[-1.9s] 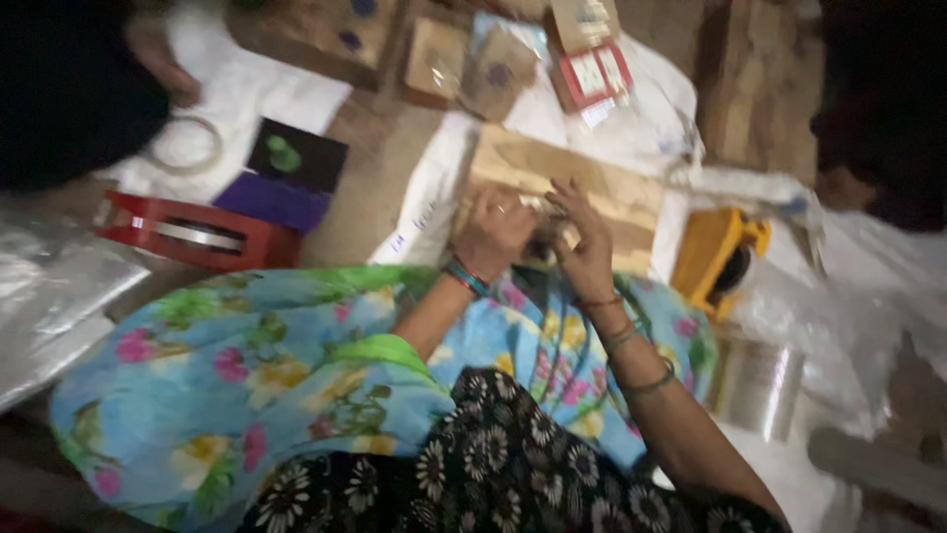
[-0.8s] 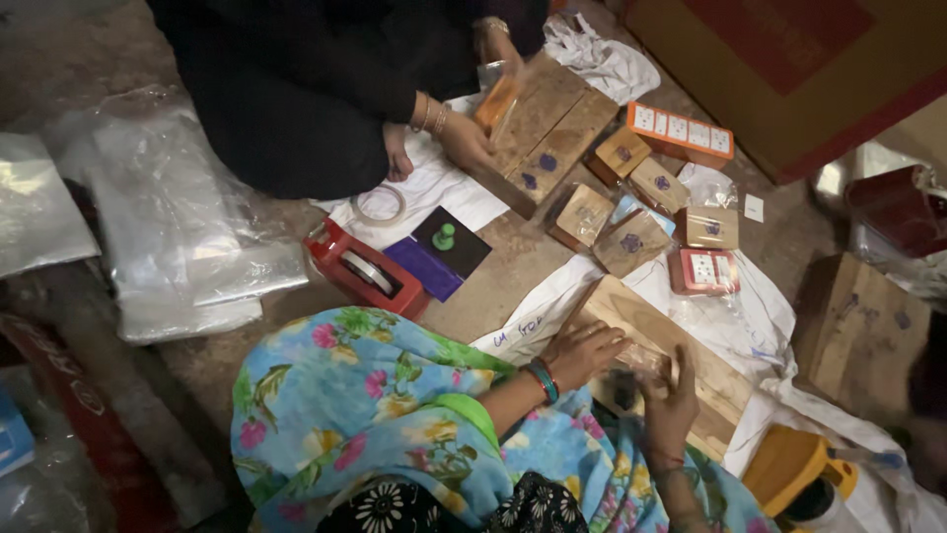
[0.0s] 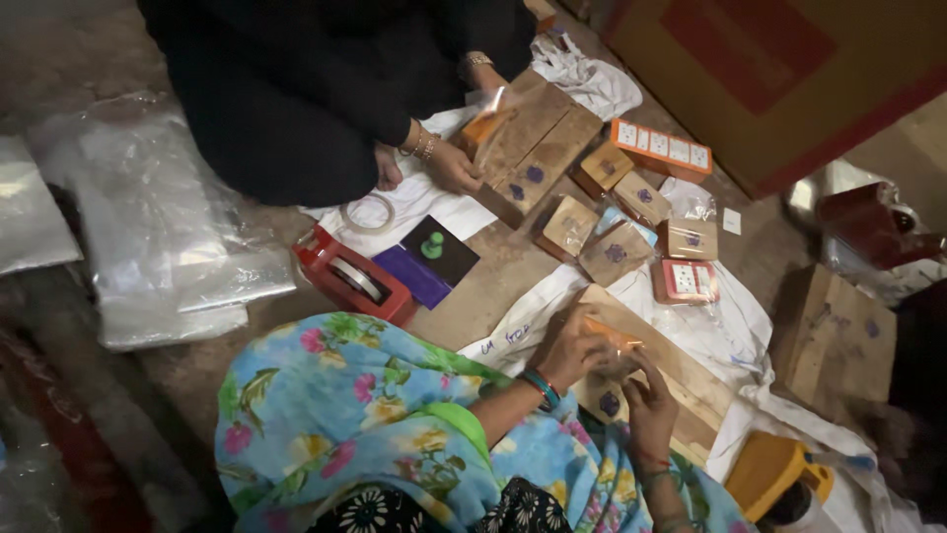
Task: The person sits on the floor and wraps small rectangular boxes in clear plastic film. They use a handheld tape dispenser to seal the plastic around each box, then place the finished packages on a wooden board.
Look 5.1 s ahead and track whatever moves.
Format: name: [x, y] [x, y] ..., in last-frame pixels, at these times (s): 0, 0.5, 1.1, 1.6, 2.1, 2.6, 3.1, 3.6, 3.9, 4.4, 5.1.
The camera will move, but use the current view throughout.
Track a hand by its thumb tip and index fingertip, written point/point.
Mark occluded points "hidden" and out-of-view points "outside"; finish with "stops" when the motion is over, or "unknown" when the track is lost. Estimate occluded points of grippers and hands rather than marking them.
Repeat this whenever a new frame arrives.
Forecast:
small orange and wood box in clear film: [610, 345] [610, 349] [618, 335] [616, 335] [606, 329] [618, 343] [616, 343] [619, 326] stops
left hand: [603, 358]/[607, 344] [611, 349]/[610, 318] [582, 350]/[614, 332] [600, 339]/[609, 334] [598, 329]/[589, 303] [592, 356]/[612, 326] [605, 341]/[619, 336] [610, 327]/[622, 313] [609, 315]/[618, 309] stops
right hand: [624, 382]/[633, 353] [619, 383]/[623, 360] [626, 376]/[622, 341] [620, 345]/[619, 336] [627, 334]/[624, 323] [621, 337]/[618, 328] [626, 355]/[640, 335] [635, 342]/[641, 318] [633, 329]/[636, 317] [631, 333]/[630, 327] [633, 329]/[638, 330]

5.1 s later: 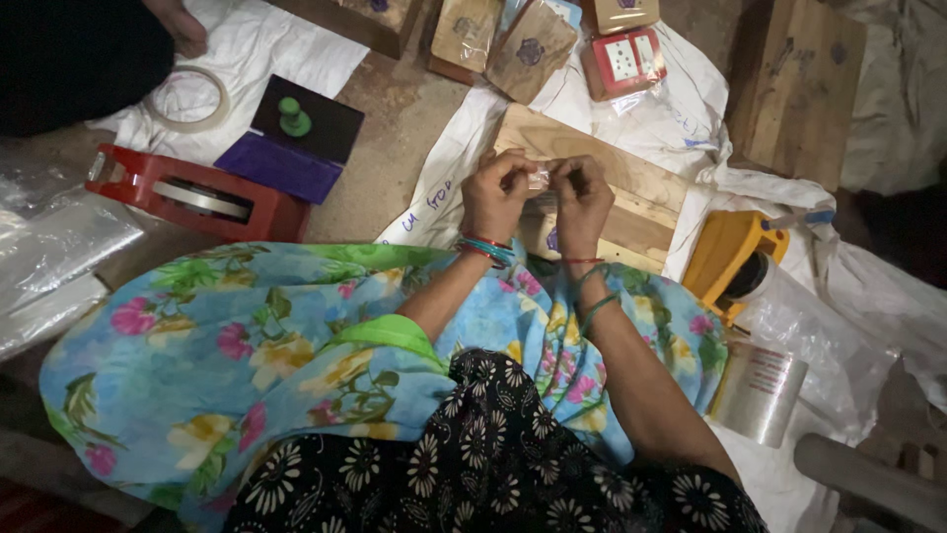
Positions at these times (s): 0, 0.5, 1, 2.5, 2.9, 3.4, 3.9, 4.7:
left hand: [521, 174]/[528, 165] [541, 196]/[547, 169] [535, 189]/[539, 178] [538, 187]/[536, 188] [537, 185]/[542, 182] [533, 186]/[540, 171] [534, 188]/[545, 164] [535, 207]/[542, 175]
right hand: [556, 175]/[561, 175] [566, 187]/[562, 189] [745, 247]/[747, 251] [736, 337]/[719, 323] [743, 313]/[733, 319] [554, 165]/[564, 158] [548, 193]/[567, 199] [772, 306]/[768, 303]

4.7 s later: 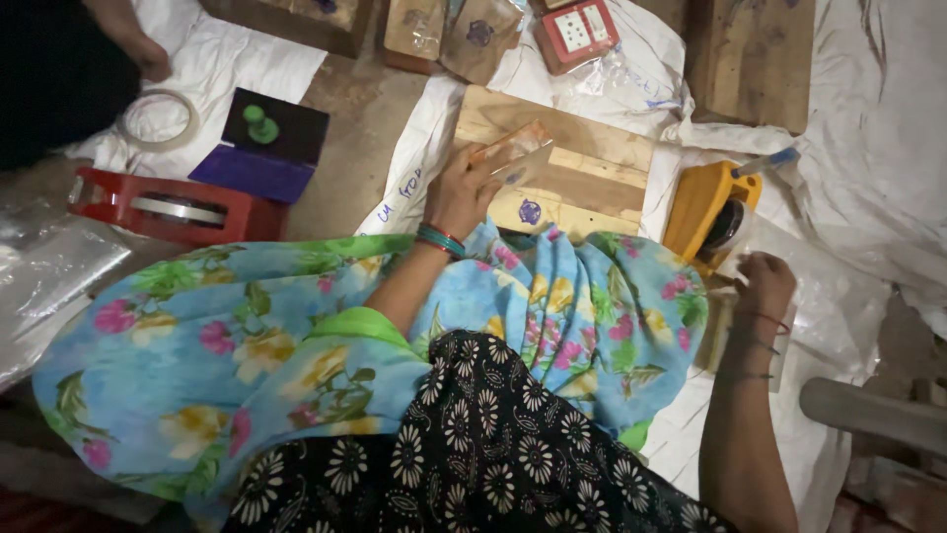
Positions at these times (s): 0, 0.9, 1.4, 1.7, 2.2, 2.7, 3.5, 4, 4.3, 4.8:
small orange and wood box in clear film: [515, 154] [498, 146] [501, 149] [504, 147] [516, 146] [509, 154] [500, 164] [507, 165] [504, 164] [514, 180]
left hand: [500, 183]/[502, 148] [482, 168]/[428, 117] [484, 164]/[441, 125] [489, 166]/[459, 128] [488, 167]/[492, 136] [494, 177]/[472, 137] [480, 136]/[473, 132] [498, 173]/[494, 130] [504, 172]/[491, 144] [500, 191]/[497, 164]
right hand: [755, 253]/[751, 252] [693, 291]/[683, 290] [691, 205]/[684, 206] [503, 159]/[504, 153] [507, 174]/[529, 171] [558, 183]/[572, 174] [514, 203]/[511, 157] [521, 204]/[519, 160] [692, 221]/[701, 197] [708, 269]/[709, 264]

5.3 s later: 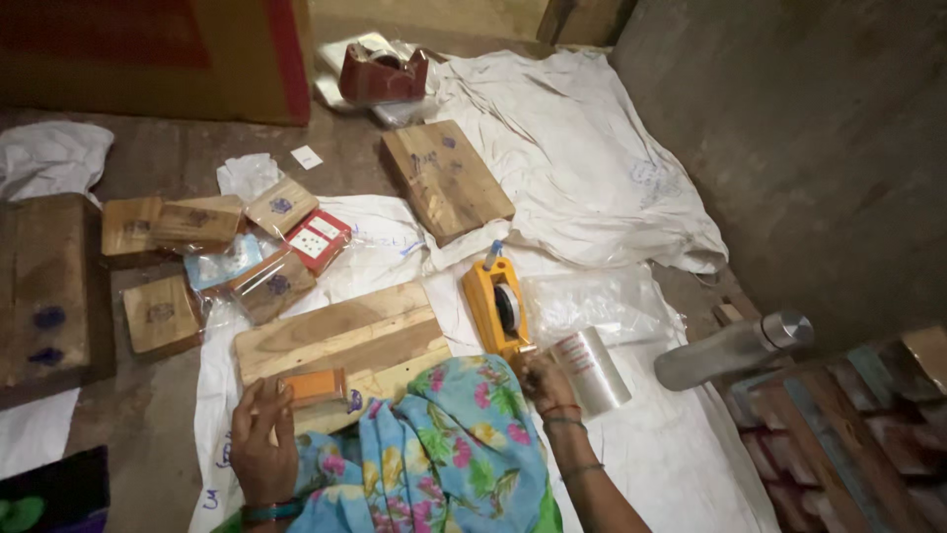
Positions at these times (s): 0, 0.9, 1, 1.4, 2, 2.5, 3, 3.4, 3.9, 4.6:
small orange and wood box in clear film: [311, 391] [300, 414] [300, 412] [312, 406] [296, 405] [303, 381] [293, 379] [311, 388] stops
left hand: [287, 414]/[289, 396] [279, 410]/[252, 379] [279, 412]/[263, 379] [288, 415]/[280, 383] [265, 394]/[255, 390] [337, 426]/[309, 378] [337, 419]/[298, 380] [300, 419]/[291, 380] [302, 417]/[278, 385] [312, 411]/[300, 381]
right hand: [528, 365]/[527, 368] [278, 400]/[293, 388] [288, 393]/[301, 373] [323, 389]/[345, 363] [338, 445]/[327, 393] [352, 433]/[339, 391] [359, 424]/[344, 387] [542, 333]/[545, 327] [556, 356]/[555, 355] [385, 361]/[383, 363]

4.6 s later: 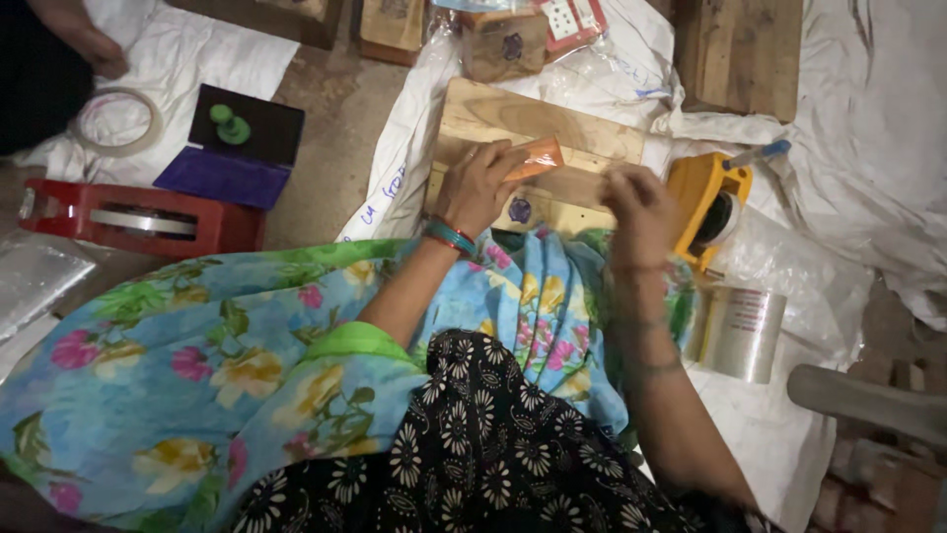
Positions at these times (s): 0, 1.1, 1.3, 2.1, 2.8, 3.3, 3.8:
small orange and wood box in clear film: [525, 161] [530, 158] [521, 166] [526, 159] [515, 134] [535, 143] [532, 145]
left hand: [513, 184]/[524, 148] [491, 191]/[492, 143] [491, 193]/[492, 150] [489, 186]/[491, 146] [483, 168]/[479, 135] [501, 162]/[499, 128] [496, 175]/[501, 132]
right hand: [615, 179]/[609, 180] [639, 200]/[657, 192] [751, 238]/[763, 236] [749, 269]/[745, 266] [715, 215]/[697, 220] [702, 202]/[701, 206] [726, 233]/[732, 232]

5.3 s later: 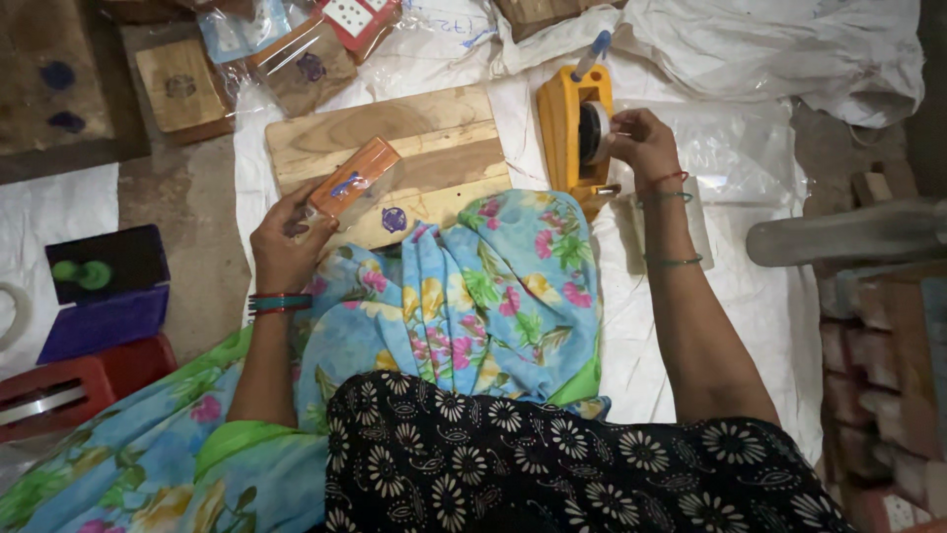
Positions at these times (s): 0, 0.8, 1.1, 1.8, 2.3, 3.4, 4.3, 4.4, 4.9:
small orange and wood box in clear film: [354, 178] [354, 177] [353, 177] [350, 174] [349, 181] [346, 182] [342, 173] [352, 166] [331, 193]
left hand: [334, 220]/[311, 179] [333, 221]/[311, 182] [332, 221]/[309, 180] [329, 219]/[307, 179] [332, 224]/[311, 185] [338, 221]/[309, 191] [328, 210]/[310, 180] [329, 204]/[314, 179] [314, 191]/[287, 185]
right hand: [611, 138]/[616, 119] [604, 133]/[609, 125] [607, 148]/[609, 140] [608, 228]/[610, 223] [609, 204]/[608, 204] [423, 185]/[420, 183] [354, 202]/[362, 185] [366, 199]/[381, 187] [382, 221]/[373, 182]

